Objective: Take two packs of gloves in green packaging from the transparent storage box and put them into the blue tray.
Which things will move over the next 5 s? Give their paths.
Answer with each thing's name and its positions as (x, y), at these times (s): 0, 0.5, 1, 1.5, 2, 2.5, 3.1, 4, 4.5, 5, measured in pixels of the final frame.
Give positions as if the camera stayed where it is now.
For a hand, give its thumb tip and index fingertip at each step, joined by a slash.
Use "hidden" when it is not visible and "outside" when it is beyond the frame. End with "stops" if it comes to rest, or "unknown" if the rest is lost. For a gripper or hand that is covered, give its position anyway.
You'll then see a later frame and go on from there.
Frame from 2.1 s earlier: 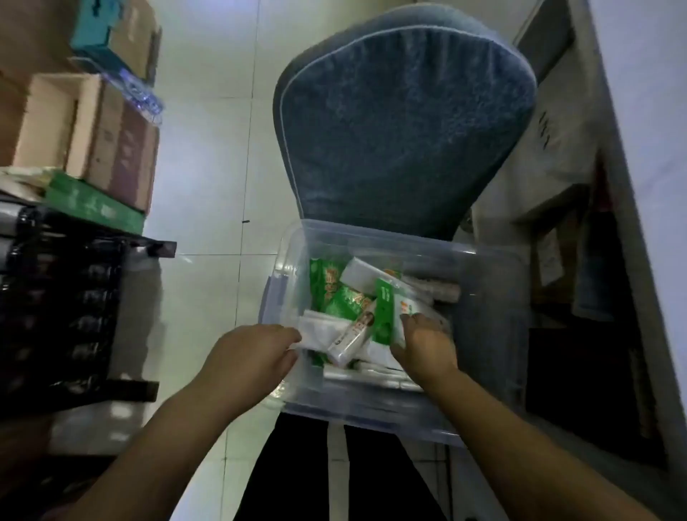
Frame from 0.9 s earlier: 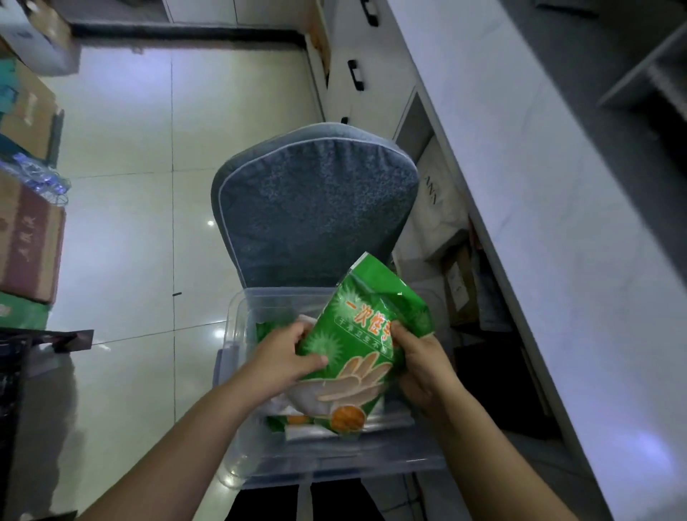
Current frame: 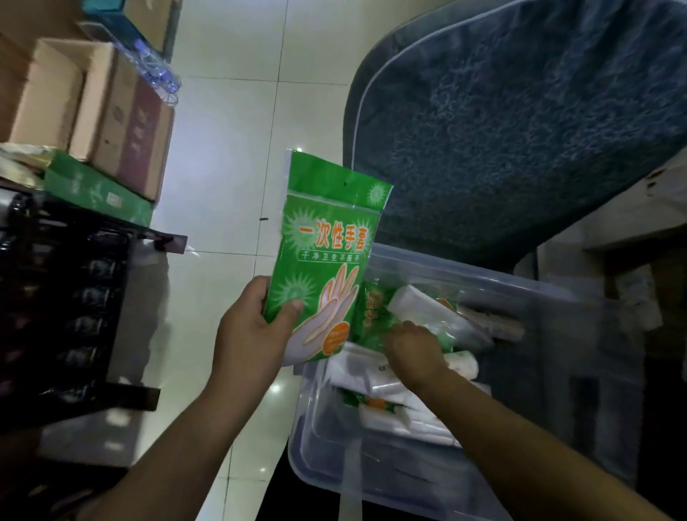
green pack of disposable gloves: (324, 258) (308, 267) (365, 277) outside hidden hidden hidden hidden hidden hidden
green pack of disposable gloves: (378, 337) (383, 355) (509, 363) outside hidden hidden hidden hidden hidden hidden
left hand: (295, 301)/(295, 303) (279, 309)/(278, 307) (314, 314)/(319, 303) outside unknown
right hand: (407, 370)/(403, 364) (420, 363)/(413, 365) (564, 385)/(576, 401) unknown

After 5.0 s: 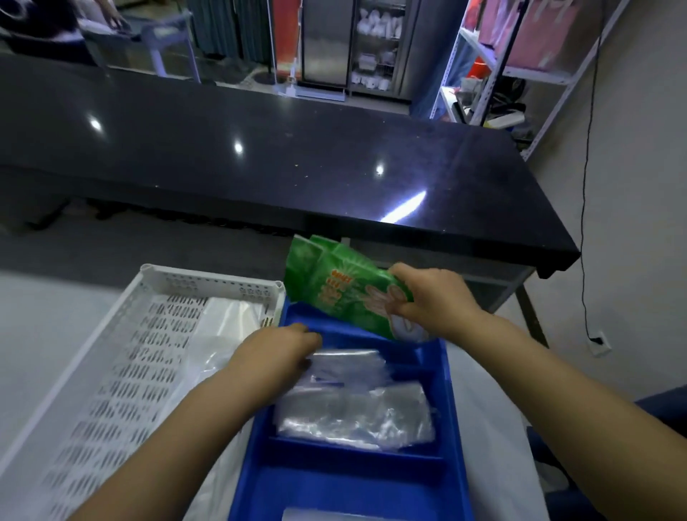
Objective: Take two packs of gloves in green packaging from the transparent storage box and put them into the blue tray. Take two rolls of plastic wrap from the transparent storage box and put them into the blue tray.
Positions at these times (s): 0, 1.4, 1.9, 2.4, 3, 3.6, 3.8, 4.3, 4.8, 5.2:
green pack of disposable gloves: (356, 292) (356, 298) (356, 298) (356, 298) (356, 298) (388, 314) (379, 309) (361, 311) (365, 304) (365, 304)
thin folded stack of clear plastic: (339, 368) (365, 337) (374, 330) (363, 348) (361, 351) (380, 351) stops
left hand: (308, 355)/(307, 347) (332, 318)/(333, 316) (336, 328)/(341, 322) (336, 337)/(339, 340) (318, 337)/(328, 329) (362, 333)/(365, 299) (356, 293)/(358, 266) (312, 283)/(316, 263) (216, 399)/(221, 389) outside
right hand: (385, 305)/(389, 277) (365, 299)/(355, 290) (407, 328)/(407, 322) (391, 342)/(385, 325) (399, 339)/(394, 332) (411, 308)/(408, 290) (401, 301)/(396, 275) (404, 301)/(403, 285) (329, 358)/(329, 360) outside

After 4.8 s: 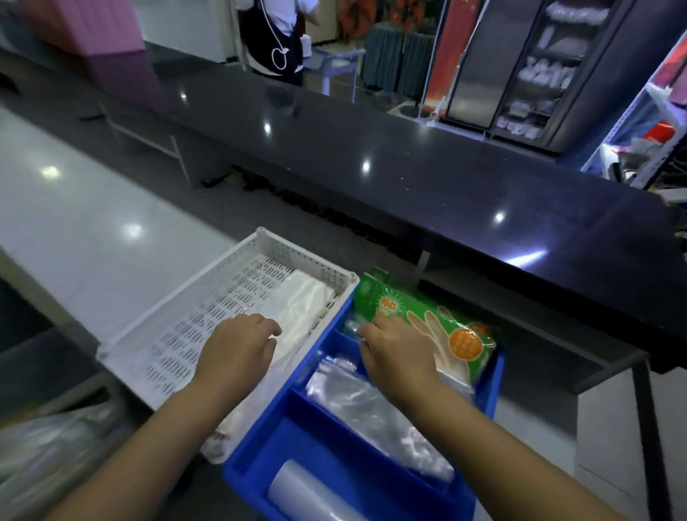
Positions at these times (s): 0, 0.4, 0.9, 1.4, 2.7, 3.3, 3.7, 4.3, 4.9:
plastic wrap roll with printed label: hidden hidden (14, 489) (14, 489) outside outside outside outside (75, 401)
left hand: (268, 341)/(275, 336) outside outside outside outside outside outside outside outside
right hand: (369, 349)/(368, 350) (112, 383)/(117, 383) outside outside outside outside outside outside outside

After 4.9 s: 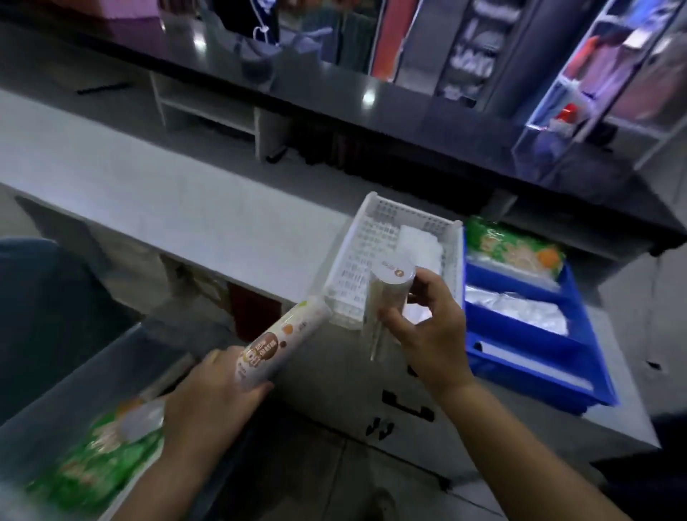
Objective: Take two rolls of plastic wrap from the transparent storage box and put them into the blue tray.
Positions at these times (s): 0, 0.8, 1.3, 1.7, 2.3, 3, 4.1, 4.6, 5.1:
plastic wrap roll with printed label: (275, 344) (434, 291) (441, 273) (448, 267) (495, 279) (548, 361) (513, 356) (513, 356) hidden
plastic wrap roll with printed label: (386, 306) (666, 304) (682, 302) outside outside outside outside outside hidden
unlabelled cling film roll with cardboard core: (534, 366) (534, 366) (534, 366) (519, 354) (581, 313) outside (573, 342) (578, 343) (579, 339)
left hand: (272, 384)/(254, 363) (471, 319)/(452, 297) (473, 299)/(454, 278) (467, 288)/(452, 266) (502, 298)/(488, 273) (535, 352)/(540, 334) (492, 288)/(498, 289) (491, 294)/(490, 294) (394, 333)/(393, 332)
right hand: (376, 305)/(397, 271) (528, 333)/(522, 314) (520, 349)/(521, 342) (498, 337)/(487, 333) (565, 328)/(577, 291) (669, 312)/outside (525, 343)/(513, 314) (522, 333)/(510, 307) (450, 333)/(451, 331)

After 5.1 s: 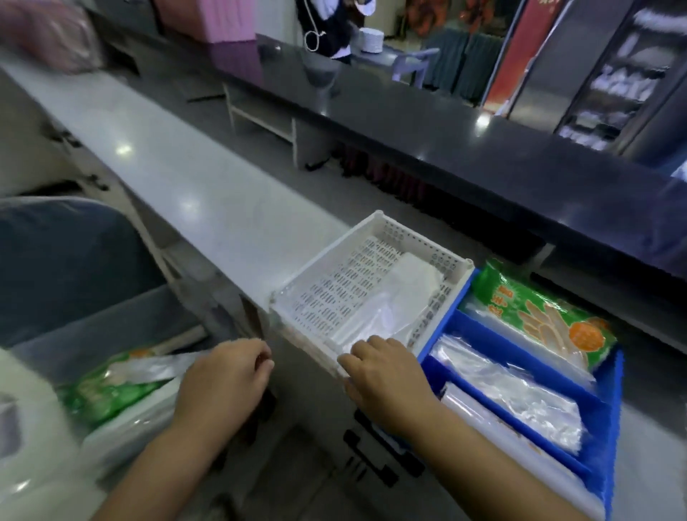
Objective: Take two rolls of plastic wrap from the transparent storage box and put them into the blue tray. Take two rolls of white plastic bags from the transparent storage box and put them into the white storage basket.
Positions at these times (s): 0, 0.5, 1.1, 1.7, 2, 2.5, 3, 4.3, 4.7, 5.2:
banded bundle of white plastic bags: (134, 421) (134, 421) (134, 421) (134, 421) (132, 416) (64, 393) outside outside outside outside
banded bundle of white plastic bags: hidden (172, 411) (172, 411) (172, 411) (172, 411) (172, 411) (172, 411) (173, 409) (105, 353) (63, 290)
left hand: (270, 359)/(271, 359) (5, 361)/(17, 357) outside outside outside outside outside outside outside outside
right hand: (353, 382)/(354, 380) (135, 345)/(147, 343) (109, 353)/(116, 350) (133, 383)/(130, 385) (122, 407)/(127, 397) (84, 378)/(88, 377) (60, 352)/(56, 346) (155, 400)/(154, 404) (110, 354)/(116, 348) (41, 289)/(41, 280)

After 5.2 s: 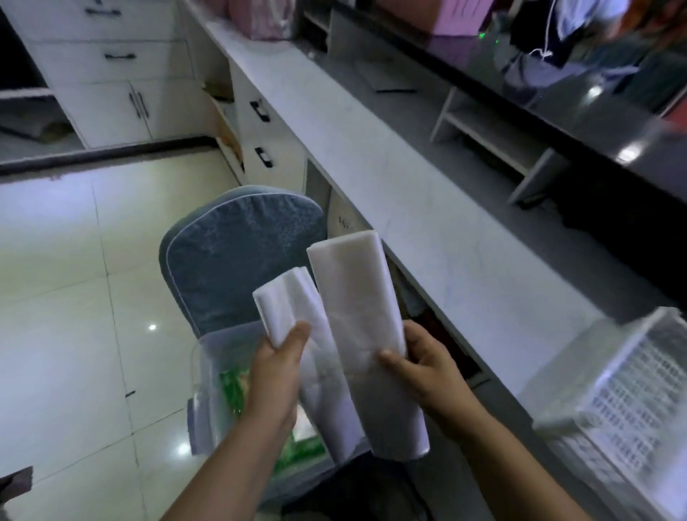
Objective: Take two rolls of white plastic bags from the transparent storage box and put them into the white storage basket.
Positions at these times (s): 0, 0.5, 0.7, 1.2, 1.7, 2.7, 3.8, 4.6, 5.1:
banded bundle of white plastic bags: (309, 365) (616, 456) outside outside outside outside stops
banded bundle of white plastic bags: (368, 344) (580, 433) outside outside outside outside outside outside outside
left hand: (303, 323)/(304, 325) (503, 311)/(547, 341) outside outside outside outside outside outside outside
right hand: (376, 354)/(376, 341) (582, 408)/(568, 395) outside outside outside outside outside outside outside

